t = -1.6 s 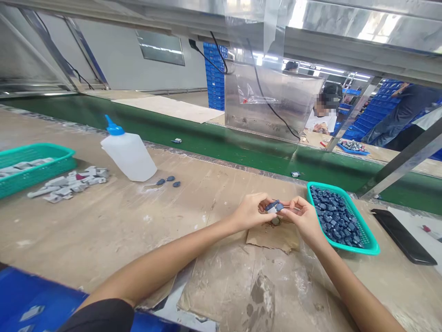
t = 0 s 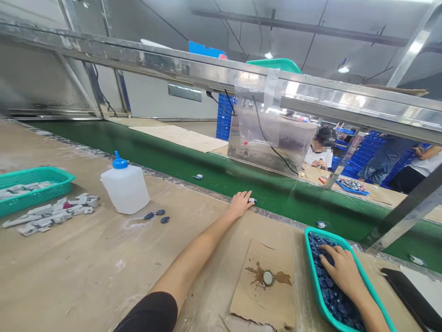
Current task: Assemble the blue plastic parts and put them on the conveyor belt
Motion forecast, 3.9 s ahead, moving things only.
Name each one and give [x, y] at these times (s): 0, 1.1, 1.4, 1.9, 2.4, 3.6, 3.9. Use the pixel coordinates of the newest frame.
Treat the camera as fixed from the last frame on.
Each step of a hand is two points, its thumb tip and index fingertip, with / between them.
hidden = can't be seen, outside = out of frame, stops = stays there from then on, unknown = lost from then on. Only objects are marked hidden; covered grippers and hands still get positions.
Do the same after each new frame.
blue and grey plastic body: [251, 200] [348, 239] stops
blue and grey plastic body: [198, 177] [247, 202] [271, 237] [267, 244] [265, 240] [279, 268] [285, 260]
small dark blue plastic cap: hidden hidden [297, 255] [269, 277] [278, 267] [284, 256] [287, 253]
left hand: [253, 200]/[251, 191] [248, 204]/[248, 197] [268, 233]/[273, 227] [272, 240]/[275, 239] [272, 244]/[275, 230] [281, 268]/[288, 256] [279, 255]/[287, 245]
right hand: [322, 254]/[319, 248] [327, 245]/[324, 241] [299, 257]/[296, 254] [277, 278]/[273, 280] [278, 270]/[290, 269] [284, 266]/[304, 279] [298, 254]/[309, 264]

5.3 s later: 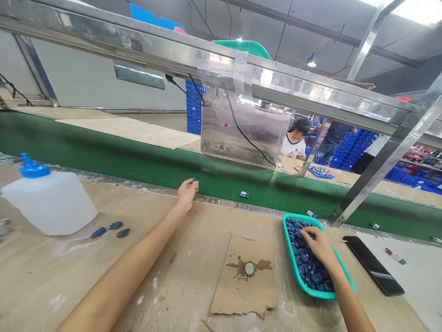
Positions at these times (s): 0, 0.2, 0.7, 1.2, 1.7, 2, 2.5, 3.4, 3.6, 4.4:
blue and grey plastic body: [192, 181] [218, 195] [237, 241] [232, 249] [231, 260] [231, 262] [243, 270] [215, 296] [217, 291] [241, 213]
small dark blue plastic cap: hidden hidden [278, 241] [262, 254] [251, 271] [251, 269] [257, 251] [264, 271] [261, 272] hidden
left hand: [197, 184]/[200, 181] [218, 194]/[219, 194] [245, 231]/[245, 222] [247, 234]/[246, 224] [246, 247]/[249, 234] [244, 250]/[248, 239] [251, 259]/[252, 252] [257, 274]/[263, 263] [254, 271]/[264, 264] [239, 213]/[242, 206]
right hand: [303, 232]/[301, 232] [309, 228]/[305, 224] [276, 244]/[274, 236] [264, 257]/[261, 255] [259, 271]/[252, 273] [258, 266]/[257, 267] [258, 253]/[271, 246] [265, 270]/[262, 250] [263, 272]/[267, 254] [290, 232]/[289, 222]

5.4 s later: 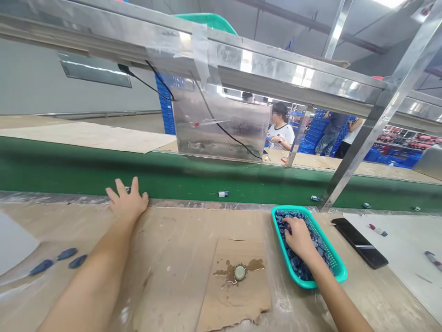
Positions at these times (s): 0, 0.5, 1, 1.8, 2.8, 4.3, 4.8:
blue and grey plastic body: [127, 189] [143, 189] [158, 190] [181, 269] [209, 293] [189, 202] [202, 193]
small dark blue plastic cap: hidden hidden hidden [243, 272] [238, 255] hidden hidden
right hand: [288, 229]/[282, 222] [286, 222]/[280, 220] [286, 221]/[281, 220] [247, 272]/[242, 263] [238, 260]/[257, 245] unknown

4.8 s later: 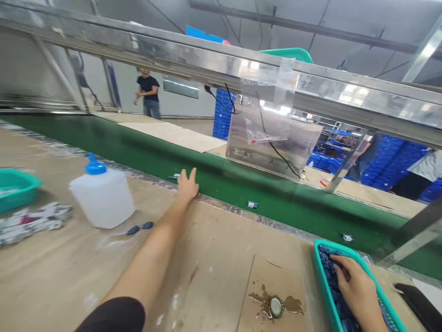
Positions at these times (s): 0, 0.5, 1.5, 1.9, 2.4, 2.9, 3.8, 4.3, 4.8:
blue and grey plastic body: [175, 176] [175, 176] [286, 305] [286, 331] outside outside outside [253, 297] [241, 212]
small dark blue plastic cap: hidden hidden [302, 279] [283, 307] [294, 288] [296, 286] [304, 306] hidden hidden
left hand: [198, 184]/[195, 169] [189, 178]/[184, 167] [273, 239]/[272, 231] [276, 256]/[277, 251] [284, 280]/[283, 270] [295, 305]/[290, 300] [309, 329]/[294, 331] [269, 256]/[268, 245] [248, 203]/[249, 199]
right hand: [337, 264]/[331, 257] [334, 270]/[330, 265] [306, 279]/[301, 276] [294, 310]/[286, 308] [299, 296]/[304, 290] [298, 293]/[314, 284] [293, 311]/[305, 317] [326, 279]/[328, 259] [336, 271]/[332, 263]

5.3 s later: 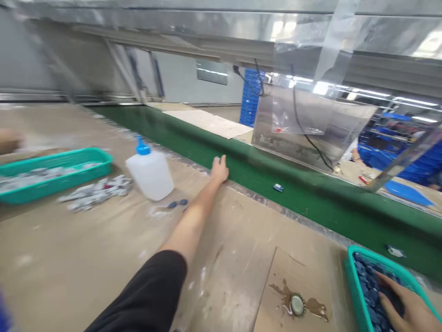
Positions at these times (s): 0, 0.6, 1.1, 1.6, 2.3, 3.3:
blue and grey plastic body: [215, 166] [236, 163] hidden outside [294, 306] outside
small dark blue plastic cap: hidden hidden hidden [330, 310] [303, 307] [322, 302]
left hand: [226, 171]/[223, 158] [228, 169]/[230, 165] [295, 214]/[292, 202] [308, 269]/[303, 247] [300, 275]/[300, 263] [314, 308]/[314, 300]
right hand: [379, 294]/[372, 278] [374, 293]/[365, 275] [393, 285]/[388, 283] [331, 312]/[320, 294] [309, 308]/[297, 298] [317, 314]/[322, 295]

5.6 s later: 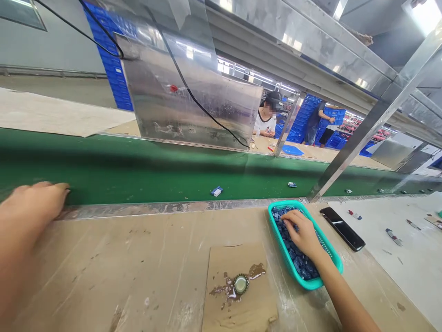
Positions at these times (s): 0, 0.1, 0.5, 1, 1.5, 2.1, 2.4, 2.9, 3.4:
blue and grey plastic body: hidden hidden [177, 291] outside outside hidden hidden hidden outside
small dark blue plastic cap: hidden hidden [268, 242] [243, 290] [244, 292] [254, 259] [246, 264] stops
right hand: [287, 221]/[280, 221] [289, 220]/[282, 219] [274, 243]/[270, 242] [254, 285]/[242, 291] [254, 288]/[245, 297] [259, 262]/[268, 244] [253, 267]/[265, 246] [247, 270]/[262, 250] [245, 274]/[260, 262]

